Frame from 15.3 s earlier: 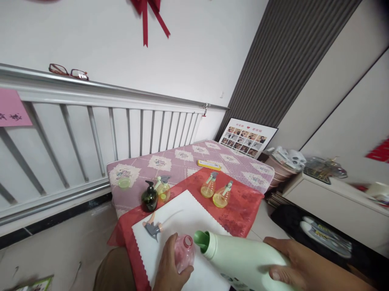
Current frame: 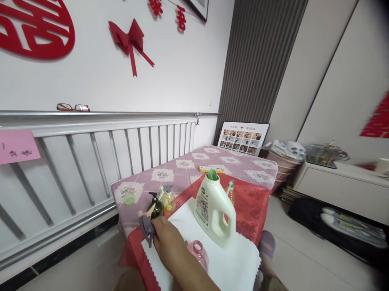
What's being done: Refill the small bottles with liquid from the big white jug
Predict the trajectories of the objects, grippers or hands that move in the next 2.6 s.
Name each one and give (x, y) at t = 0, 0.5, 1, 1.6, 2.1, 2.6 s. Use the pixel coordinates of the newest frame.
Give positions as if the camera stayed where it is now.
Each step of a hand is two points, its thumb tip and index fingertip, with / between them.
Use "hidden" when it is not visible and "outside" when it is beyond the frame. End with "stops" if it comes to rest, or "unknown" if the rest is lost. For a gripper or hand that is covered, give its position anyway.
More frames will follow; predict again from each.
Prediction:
grey and pink spray head: (147, 226) (224, 202) (199, 224) (199, 235) stops
right hand: (157, 237)/(148, 229) (215, 211)/(212, 208) (196, 233)/(192, 229) (197, 248)/(191, 236) (200, 249)/(189, 240) (200, 250)/(191, 244)

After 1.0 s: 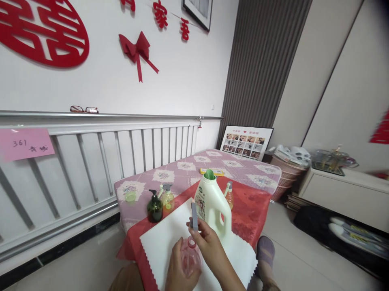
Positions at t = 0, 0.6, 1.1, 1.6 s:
grey and pink spray head: (194, 218) (194, 229) stops
right hand: (190, 226)/(187, 223) (191, 240)/(186, 230) (194, 243)/(184, 234) (194, 243)/(185, 237)

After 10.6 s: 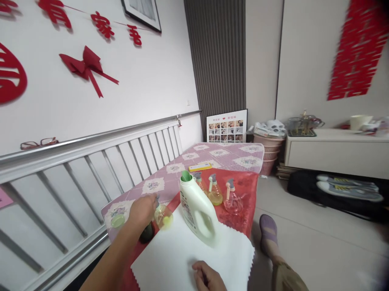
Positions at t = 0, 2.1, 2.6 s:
yellow spray bottle with grey and green head: (163, 215) (182, 268) (183, 266)

